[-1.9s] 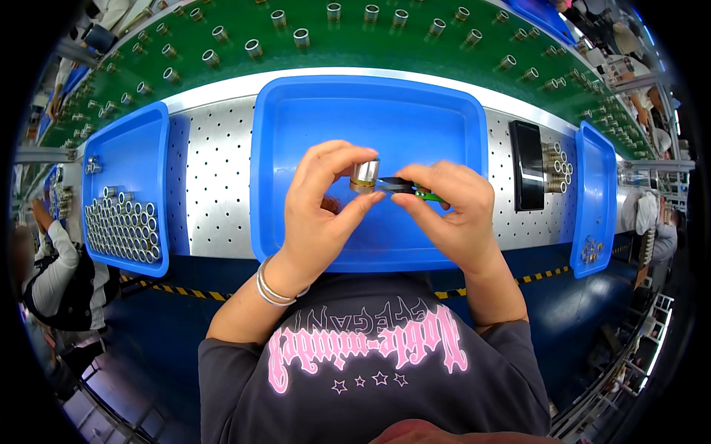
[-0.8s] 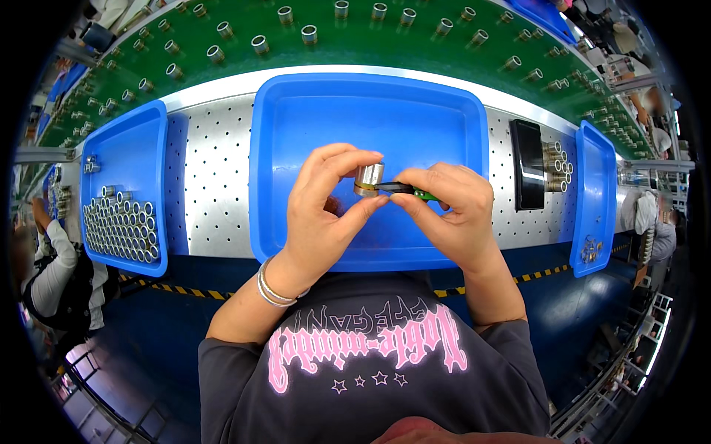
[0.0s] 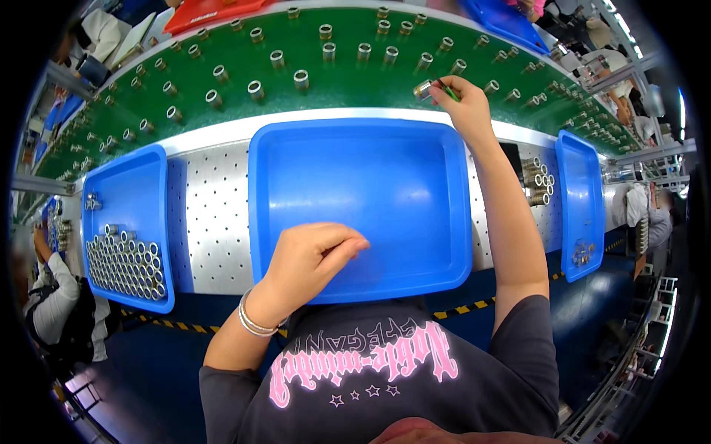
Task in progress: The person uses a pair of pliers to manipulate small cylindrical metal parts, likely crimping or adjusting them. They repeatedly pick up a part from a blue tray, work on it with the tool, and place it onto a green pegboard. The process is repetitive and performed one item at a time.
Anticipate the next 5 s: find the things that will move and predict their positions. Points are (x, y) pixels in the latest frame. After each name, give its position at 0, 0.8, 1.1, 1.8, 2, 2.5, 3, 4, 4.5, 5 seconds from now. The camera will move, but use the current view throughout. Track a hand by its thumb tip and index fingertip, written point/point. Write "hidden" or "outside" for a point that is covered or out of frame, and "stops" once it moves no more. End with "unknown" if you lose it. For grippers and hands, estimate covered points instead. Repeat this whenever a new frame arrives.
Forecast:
green-handled snips: (449, 91) (313, 81) (356, 141) (413, 214) (416, 229) (396, 217) (426, 207) (442, 152) (483, 191) (429, 178)
metal cylinder with yellow band: (423, 90) (448, 85) stops
metal cylinder with yellow band: (301, 79) (289, 82) (262, 177) (344, 255) (348, 237) (359, 228) (353, 218) (370, 234) (347, 221) (341, 217)
left hand: (350, 258)/(362, 229) (323, 227)/(331, 205) (299, 193)/(295, 160) (335, 227)/(335, 187) (347, 225)/(342, 186) (360, 236)/(359, 192) (353, 229)/(354, 193) (367, 245)/(370, 206) (353, 233)/(353, 197) (350, 229)/(348, 192)
right hand: (432, 90)/(432, 89) (314, 85)/(314, 77) (329, 157)/(325, 150) (379, 235)/(382, 231) (379, 234)/(377, 234) (376, 222)/(381, 214) (393, 206)/(398, 205) (416, 150)/(408, 160) (460, 197)/(444, 207) (438, 161)/(402, 148)

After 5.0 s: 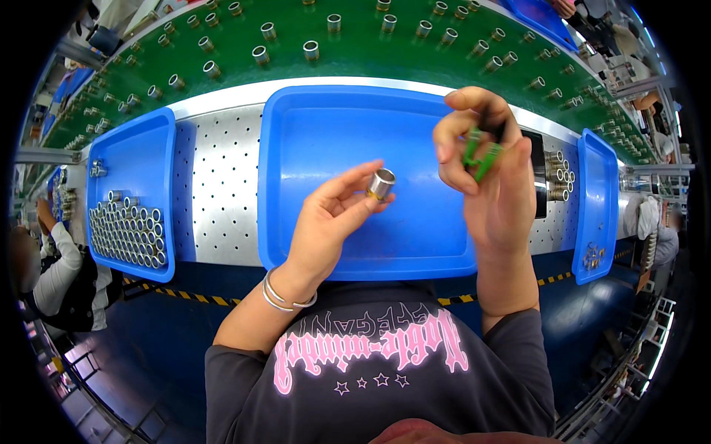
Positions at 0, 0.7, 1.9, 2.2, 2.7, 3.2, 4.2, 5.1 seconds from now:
green-handled snips: (481, 152) (411, 191) (432, 192) (433, 191) (430, 201) (455, 187) (416, 196) (432, 190)
metal cylinder with yellow band: (380, 184) (371, 172) (379, 175) (377, 175) (381, 185) (377, 182) (369, 172) (386, 186)
left hand: (377, 202)/(377, 162) (371, 192)/(363, 152) (368, 184)/(376, 155) (364, 184)/(370, 154) (380, 206)/(384, 163) (373, 195)/(382, 162) (375, 195)/(366, 149) (389, 213)/(382, 161)
right hand: (495, 134)/(452, 117) (399, 194)/(400, 181) (408, 191)/(407, 177) (409, 191)/(409, 177) (417, 198)/(412, 183) (418, 190)/(429, 163) (402, 203)/(405, 185) (404, 196)/(404, 178)

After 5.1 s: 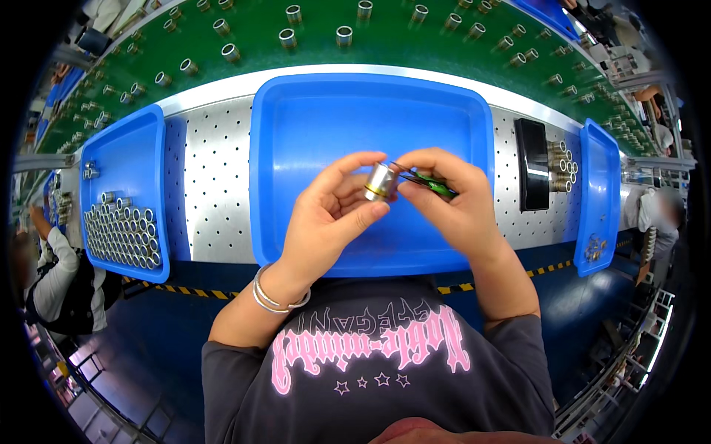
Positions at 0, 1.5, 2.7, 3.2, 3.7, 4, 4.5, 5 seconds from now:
green-handled snips: (431, 183) (382, 160) (415, 164) (447, 136) (454, 86) (488, 103) (539, 128) (551, 123)
metal cylinder with yellow band: (381, 182) (430, 15) stops
metal cylinder with yellow band: (344, 37) (354, 160) (378, 171) (363, 151) (383, 168) (383, 170) (361, 161) (368, 170)
left hand: (385, 209)/(377, 152) (363, 179)/(359, 124) (370, 189)/(366, 133) (356, 169)/(358, 133) (378, 189)/(376, 142) (381, 194)/(381, 146) (362, 177)/(363, 142) (371, 189)/(370, 150)
right hand: (401, 190)/(401, 170) (369, 165)/(361, 143) (392, 168)/(401, 162) (420, 145)/(415, 152) (431, 82)/(421, 95) (473, 92)/(469, 105) (526, 117)/(512, 135) (536, 121)/(491, 120)

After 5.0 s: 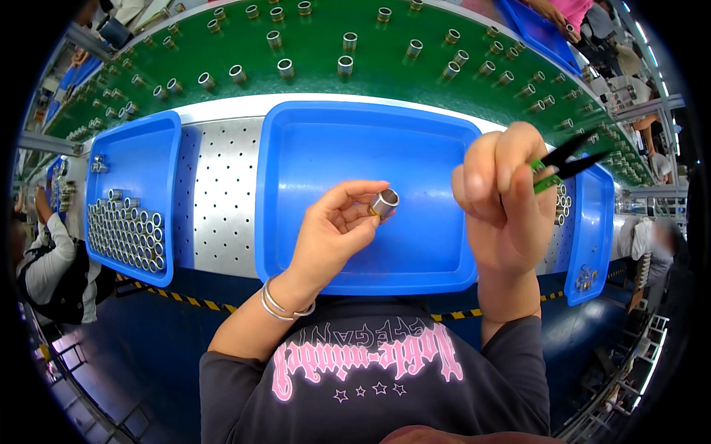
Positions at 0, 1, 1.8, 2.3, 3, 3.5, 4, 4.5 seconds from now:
green-handled snips: (544, 174) (413, 201) (422, 201) (422, 203) (430, 203) (454, 197) (412, 198) (410, 201)
metal cylinder with yellow band: (383, 203) (369, 183) (370, 186) (374, 187) (376, 189) (381, 201) (360, 178) (369, 184)
left hand: (380, 219)/(381, 182) (370, 203)/(364, 165) (369, 199)/(369, 166) (370, 200)/(369, 168) (378, 210)/(378, 169) (377, 214)/(387, 183) (368, 197)/(354, 159) (375, 206)/(362, 162)
right hand: (532, 174)/(495, 169) (400, 206)/(401, 193) (404, 204)/(406, 188) (401, 205)/(403, 189) (404, 197)/(406, 187) (425, 192)/(428, 178) (392, 209)/(393, 182) (394, 206)/(393, 191)

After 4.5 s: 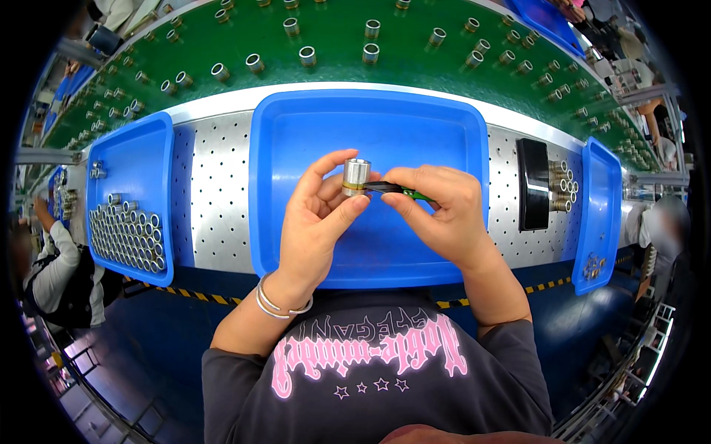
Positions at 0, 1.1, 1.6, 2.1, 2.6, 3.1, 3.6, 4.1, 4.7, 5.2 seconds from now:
green-handled snips: (404, 191) (434, 186) (431, 47) (438, 111) (414, 126) (418, 122) (415, 123) (412, 121) (428, 123) (422, 62)
metal cylinder with yellow band: (355, 175) (409, 196) (425, 40) (461, 40) stops
metal cylinder with yellow band: (370, 52) (370, 52) (370, 52) (370, 52) (370, 52) (370, 52) (370, 52) (370, 52) (370, 52) (416, 62)
left hand: (367, 197)/(353, 151) (390, 234)/(380, 162) (340, 191)/(349, 168) (353, 171)/(366, 146) (321, 137)/(321, 141) (306, 118)/(274, 137) (298, 101)/(277, 128) (304, 107)/(315, 120) (340, 140)/(343, 142) (336, 133)/(337, 133)
right hand: (388, 196)/(386, 180) (412, 198)/(406, 191) (421, 50)/(423, 44) (426, 113)/(426, 108) (418, 133)/(418, 128) (412, 130)/(417, 123) (410, 132)/(419, 131) (407, 131)/(417, 128) (418, 131)/(421, 124) (419, 64)/(421, 57)

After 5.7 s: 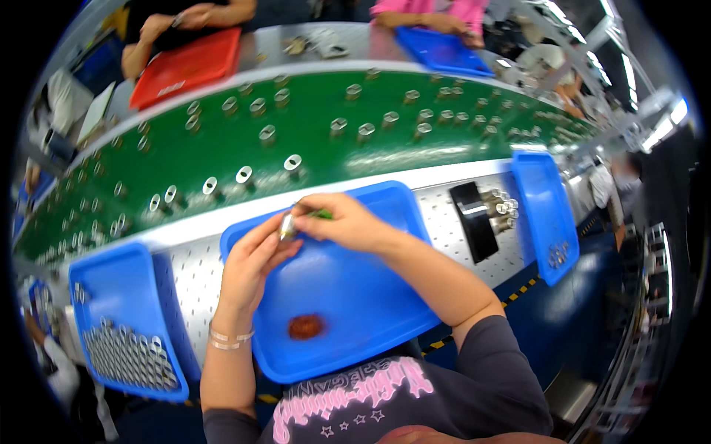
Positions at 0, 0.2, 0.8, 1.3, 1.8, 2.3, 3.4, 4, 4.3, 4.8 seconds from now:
green-handled snips: (319, 213) (336, 215) (347, 229) (329, 233) (319, 232) (323, 230) (324, 220) (314, 220) (318, 215) (310, 222)
metal cylinder with yellow band: (288, 228) (300, 231) (289, 232) (287, 233) (280, 238) (266, 230) (247, 238) (261, 246) stops
left hand: (277, 234)/(288, 213) (299, 240)/(299, 211) (308, 248)/(291, 217) (304, 248)/(289, 220) (298, 249)/(289, 226) (280, 239)/(278, 207) (274, 247)/(269, 213) (289, 258)/(287, 232) (274, 253)/(276, 249) (278, 252)/(272, 225)
right hand: (298, 223)/(295, 222) (313, 226)/(306, 223) (321, 241)/(317, 231) (311, 239)/(312, 231) (294, 250)/(301, 236) (298, 234)/(303, 234) (300, 227)/(304, 221) (291, 238)/(290, 238) (294, 230)/(296, 230) (286, 239)/(287, 234)

